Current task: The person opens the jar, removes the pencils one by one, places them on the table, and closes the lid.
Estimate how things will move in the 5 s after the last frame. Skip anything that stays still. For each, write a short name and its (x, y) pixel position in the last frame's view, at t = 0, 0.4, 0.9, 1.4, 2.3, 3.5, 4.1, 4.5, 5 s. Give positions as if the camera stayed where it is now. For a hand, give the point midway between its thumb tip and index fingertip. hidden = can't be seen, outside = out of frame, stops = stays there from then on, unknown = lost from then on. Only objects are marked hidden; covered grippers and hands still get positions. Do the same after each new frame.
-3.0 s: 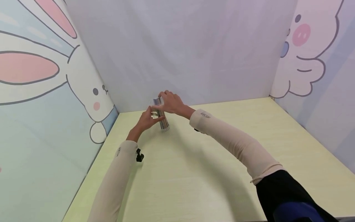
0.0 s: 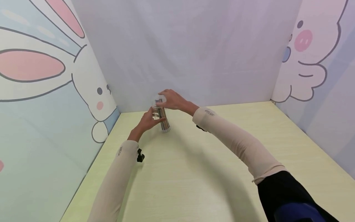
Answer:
clear plastic jar lid: (159, 99) (169, 97) (177, 107) (178, 122) (177, 126) stops
right hand: (157, 99) (167, 96) (175, 107) (176, 122) (175, 125) (168, 100) (160, 98) stops

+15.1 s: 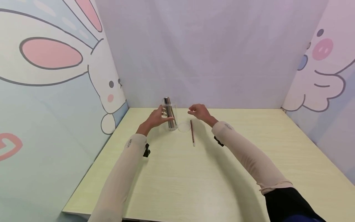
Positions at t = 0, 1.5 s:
right hand: (189, 111) (176, 95)

